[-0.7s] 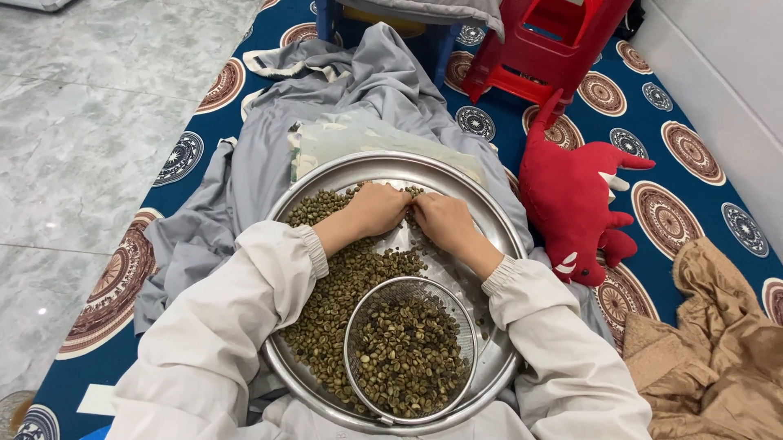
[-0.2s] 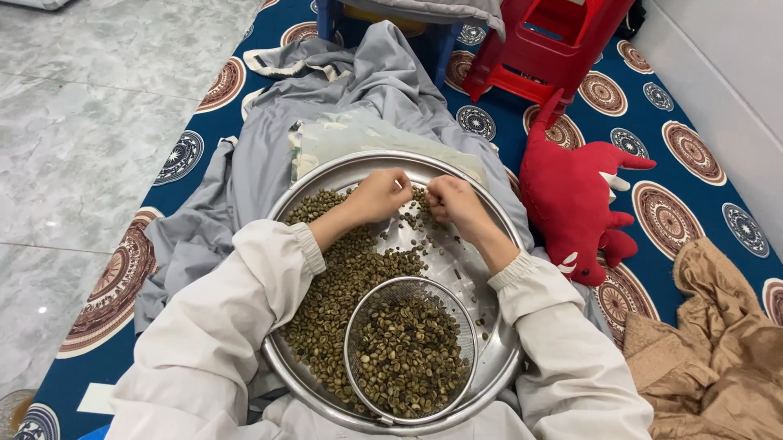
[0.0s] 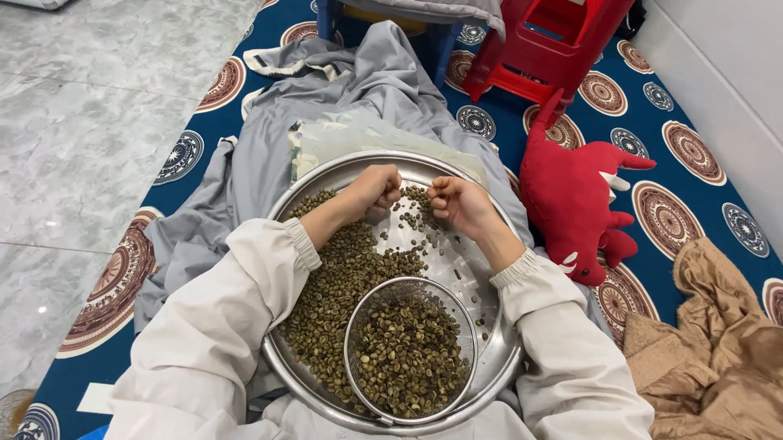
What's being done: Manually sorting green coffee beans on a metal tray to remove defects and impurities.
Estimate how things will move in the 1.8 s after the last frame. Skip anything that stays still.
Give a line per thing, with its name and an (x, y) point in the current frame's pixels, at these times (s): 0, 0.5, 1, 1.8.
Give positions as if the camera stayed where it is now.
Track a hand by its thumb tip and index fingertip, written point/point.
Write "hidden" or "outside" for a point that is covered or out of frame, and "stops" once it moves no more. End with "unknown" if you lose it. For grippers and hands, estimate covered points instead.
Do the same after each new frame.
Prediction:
green coffee bean: hidden (409, 205) (422, 193) hidden
left hand: (398, 184)/(397, 190) (401, 206)/(401, 205) (406, 207)/(403, 204) (397, 209)/(399, 209)
right hand: (445, 190)/(436, 182) (422, 210)/(418, 206) (426, 197)/(423, 197) (412, 216)/(407, 211)

